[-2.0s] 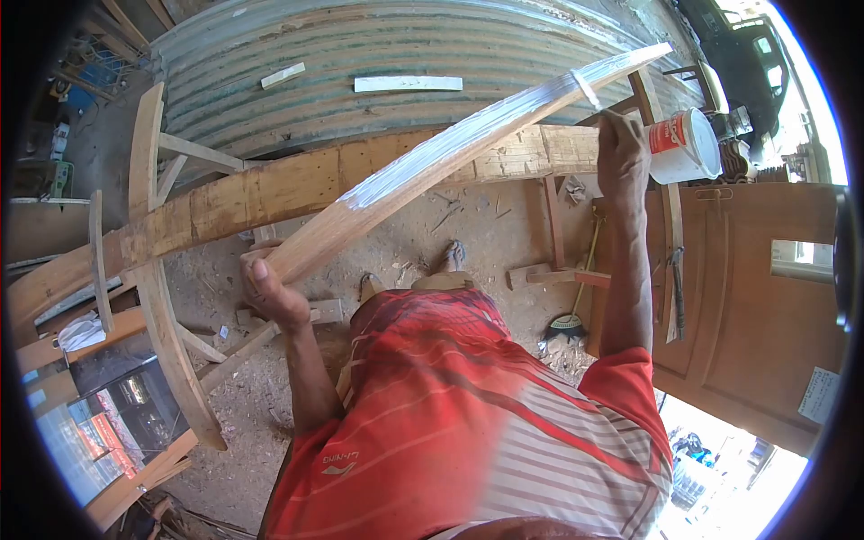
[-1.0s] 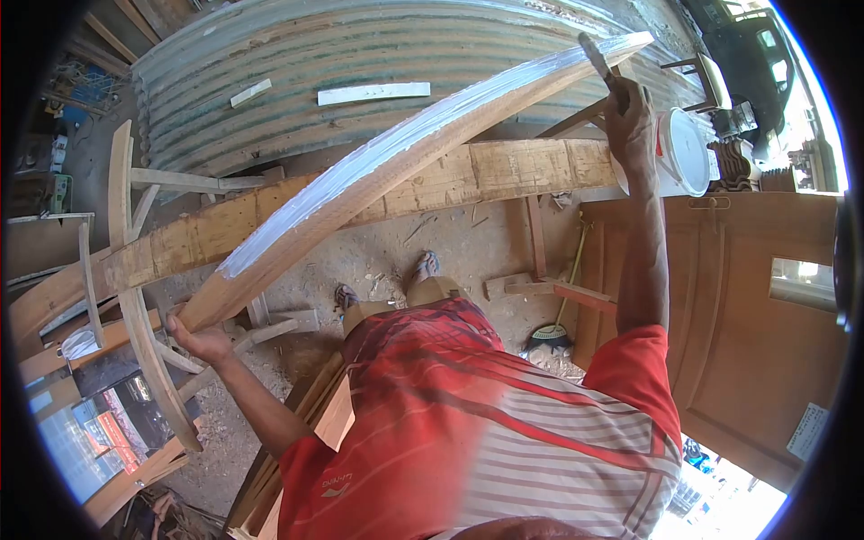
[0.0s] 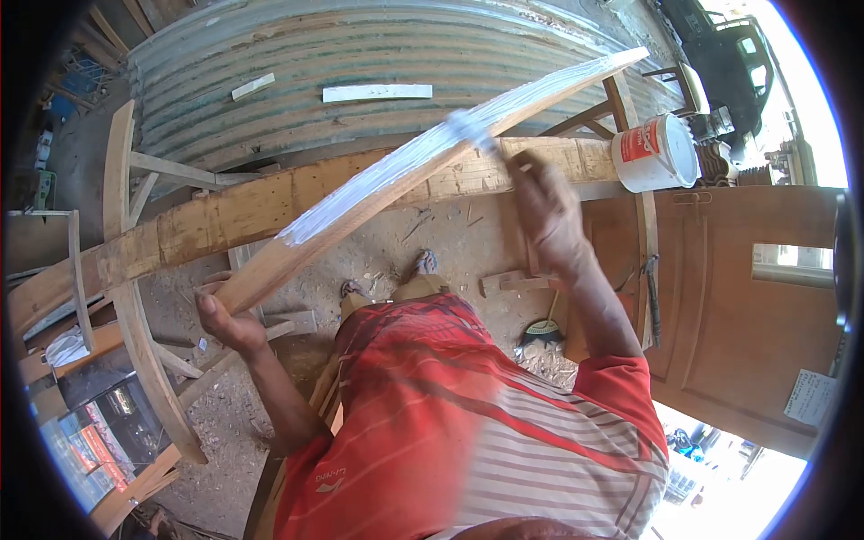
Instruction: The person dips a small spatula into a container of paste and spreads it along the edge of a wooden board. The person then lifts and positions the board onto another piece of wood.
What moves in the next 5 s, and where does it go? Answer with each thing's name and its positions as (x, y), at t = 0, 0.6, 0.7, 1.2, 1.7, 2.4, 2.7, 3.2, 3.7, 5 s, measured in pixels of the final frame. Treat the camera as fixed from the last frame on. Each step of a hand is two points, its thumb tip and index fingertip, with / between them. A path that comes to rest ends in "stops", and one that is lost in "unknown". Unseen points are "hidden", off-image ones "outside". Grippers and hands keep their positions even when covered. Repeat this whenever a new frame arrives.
long wooden board with paste-coated edge: (412, 165) (423, 161) (426, 158) (415, 162) (410, 170) (426, 164) (426, 170) (416, 167) (404, 158) (407, 143)
small spatula: (486, 143) (377, 220) (408, 190) (659, 87) (636, 64) (650, 55) (639, 65) (634, 61) (692, 91) (700, 160)
left hand: (202, 299)/(222, 283) (206, 294)/(229, 282) (204, 295)/(227, 284) (152, 362)/(168, 342) (150, 362)/(158, 344) (151, 357)/(168, 340) (148, 367)/(163, 347) (147, 364)/(154, 339) (144, 361)/(152, 338) (147, 361)/(143, 343)
right hand: (520, 187)/(507, 161) (436, 259)/(401, 231) (468, 233)/(436, 206) (667, 106)/(666, 97) (642, 78)/(637, 69) (659, 72)/(656, 59) (651, 82)/(645, 65) (654, 94)/(645, 71) (700, 103)/(699, 97) (713, 168)/(708, 169)

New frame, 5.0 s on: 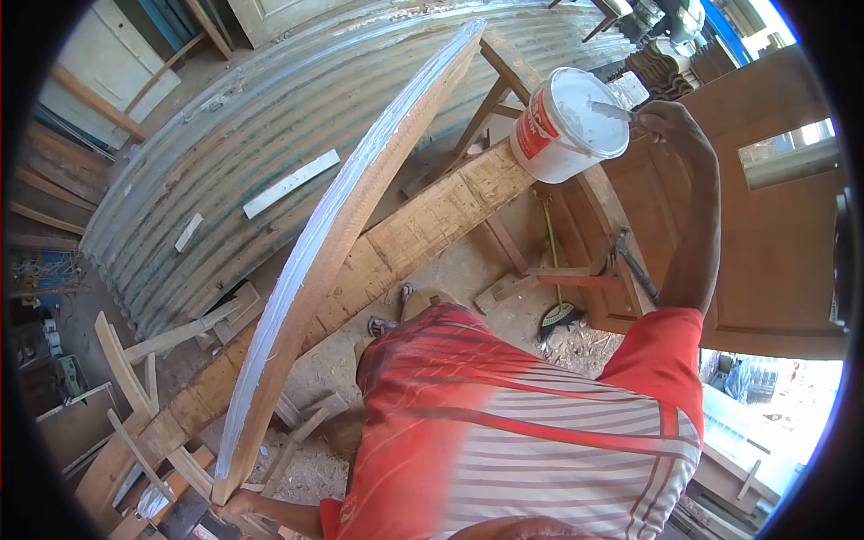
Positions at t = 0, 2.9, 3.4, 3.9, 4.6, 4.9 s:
long wooden board with paste-coated edge: (321, 240) hidden (337, 260) (334, 262) (280, 345) (265, 380)
small spatula: (621, 115) (450, 57) (465, 38) (438, 81) (289, 322) (250, 468)
right hand: (643, 117)/(638, 121) (487, 72)/(468, 63) (500, 52)/(481, 42) (478, 107)/(456, 90) (339, 346)/(307, 336) (300, 483)/(271, 478)

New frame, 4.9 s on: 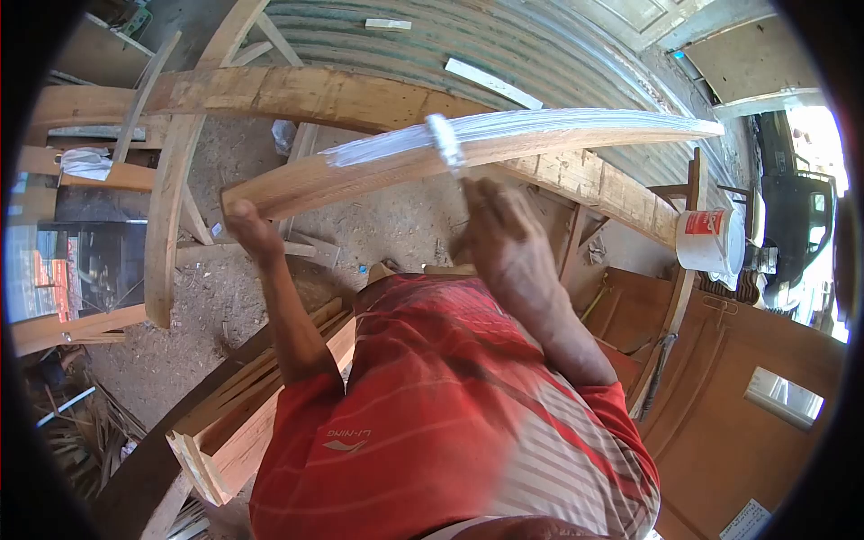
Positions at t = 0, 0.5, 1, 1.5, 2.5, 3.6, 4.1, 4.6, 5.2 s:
long wooden board with paste-coated edge: (479, 139) (491, 148) (500, 116) (494, 130) (501, 80) (477, 251) (460, 254) (454, 262) (461, 253)
small spatula: (451, 154) (477, 184) (756, 248) (752, 249) (745, 250) (415, 348) (399, 363) (378, 388) (366, 395)
left hand: (246, 200)/(246, 189) (304, 261)/(275, 251) (325, 308)/(298, 300) (380, 356)/(366, 347) (370, 355)/(353, 339) (384, 353)/(361, 334) (376, 349)/(353, 330) stops
right hand: (472, 228)/(469, 185) (525, 241)/(517, 203) (761, 257)/(759, 253) (701, 223)/(700, 221) (753, 272)/(749, 265) (480, 366)/(441, 363) (448, 391)/(419, 383) (435, 411)/(398, 412) (421, 413)/(390, 412)

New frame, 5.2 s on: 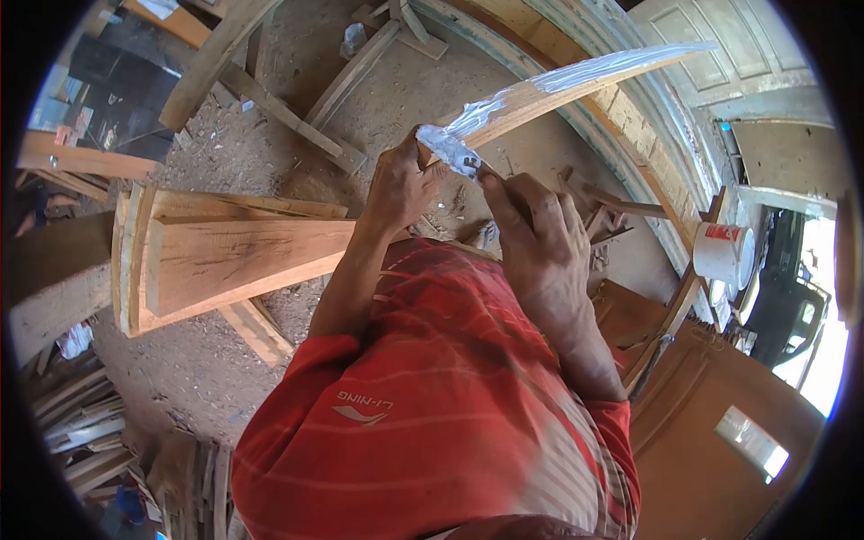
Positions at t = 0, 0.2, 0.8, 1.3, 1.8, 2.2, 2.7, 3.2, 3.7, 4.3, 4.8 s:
small spatula: (462, 158) (495, 143) (470, 145) (588, 106) (526, 138) (552, 106) (569, 134) (538, 150) (498, 144) (516, 116) (440, 160)
right hand: (507, 217)/(493, 176) (527, 220)/(519, 165) (515, 208)/(506, 165) (604, 168)/(604, 128) (562, 203)/(549, 165) (568, 137)/(554, 128) (583, 171)/(581, 152) (556, 205)/(555, 167) (536, 202)/(528, 159) (556, 164)/(541, 130) (490, 221)/(465, 182)

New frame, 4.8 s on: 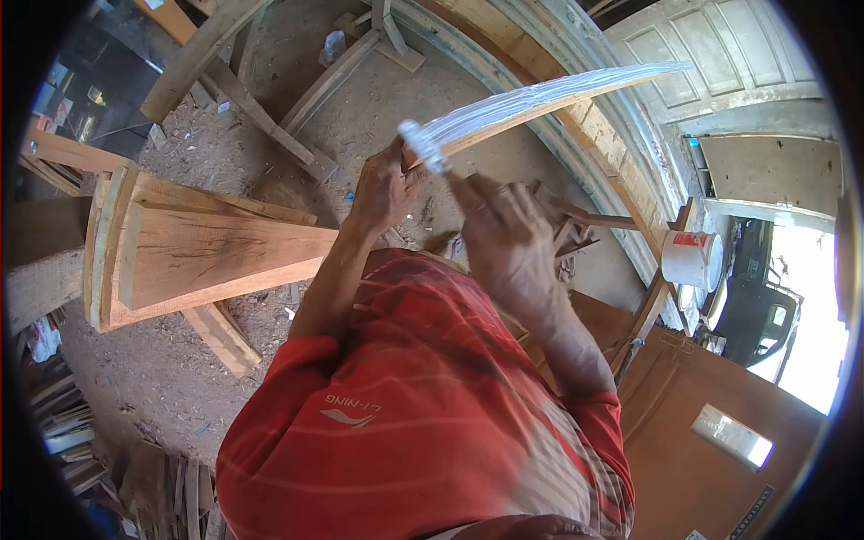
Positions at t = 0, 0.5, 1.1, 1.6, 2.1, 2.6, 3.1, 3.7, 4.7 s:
long wooden board with paste-coated edge: (564, 90) (557, 92) (565, 92) (569, 91) (569, 90) (569, 93) (564, 91) (567, 92) (541, 88)
small spatula: (432, 157) (425, 180) (577, 107) (578, 102) (534, 118) (617, 99) (596, 81) (493, 134) (620, 93)
left hand: (437, 164)/(421, 143) (441, 166)/(426, 145) (439, 164)/(422, 145) (442, 163)/(424, 143) (438, 162)/(421, 141) (439, 161)/(427, 141) (440, 161)/(428, 141) (440, 161)/(432, 146) (404, 156)/(381, 149)
right hand: (477, 218)/(456, 178) (470, 237)/(457, 188) (597, 156)/(589, 124) (591, 156)/(586, 125) (549, 181)/(541, 141) (632, 134)/(629, 115) (619, 125)/(613, 101) (529, 197)/(520, 150) (612, 105)/(610, 102)

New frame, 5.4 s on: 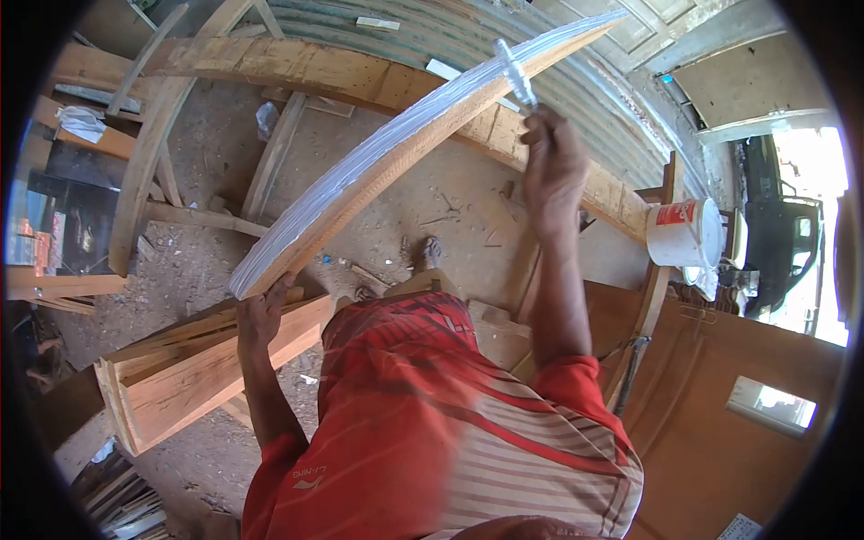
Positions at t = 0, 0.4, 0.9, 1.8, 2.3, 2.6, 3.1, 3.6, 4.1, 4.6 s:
long wooden board with paste-coated edge: (419, 128) (417, 132) (415, 135) (420, 133) (455, 117) (463, 129) (511, 106) (441, 159) (312, 121) (185, 108)
small spatula: (521, 85) (503, 68) (535, 60) (539, 59) (668, 39) (648, 3) (616, 24) (622, 42) outside hidden
left hand: (289, 275)/(279, 265) (290, 274)/(276, 263) (292, 277)/(278, 265) (288, 277)/(275, 267) (274, 283)/(251, 269) (267, 296)/(238, 286) (257, 335)/(237, 330) (252, 316)/(241, 314) (166, 279)/(156, 279) (95, 251)/(90, 253)
right hand: (534, 126)/(531, 113) (541, 86)/(519, 71) (559, 86)/(547, 67) (559, 112)/(551, 82) (662, 50)/(655, 52) (651, 16)/(645, 15) (624, 21)/(625, 24) (629, 30)/(633, 32) outside outside

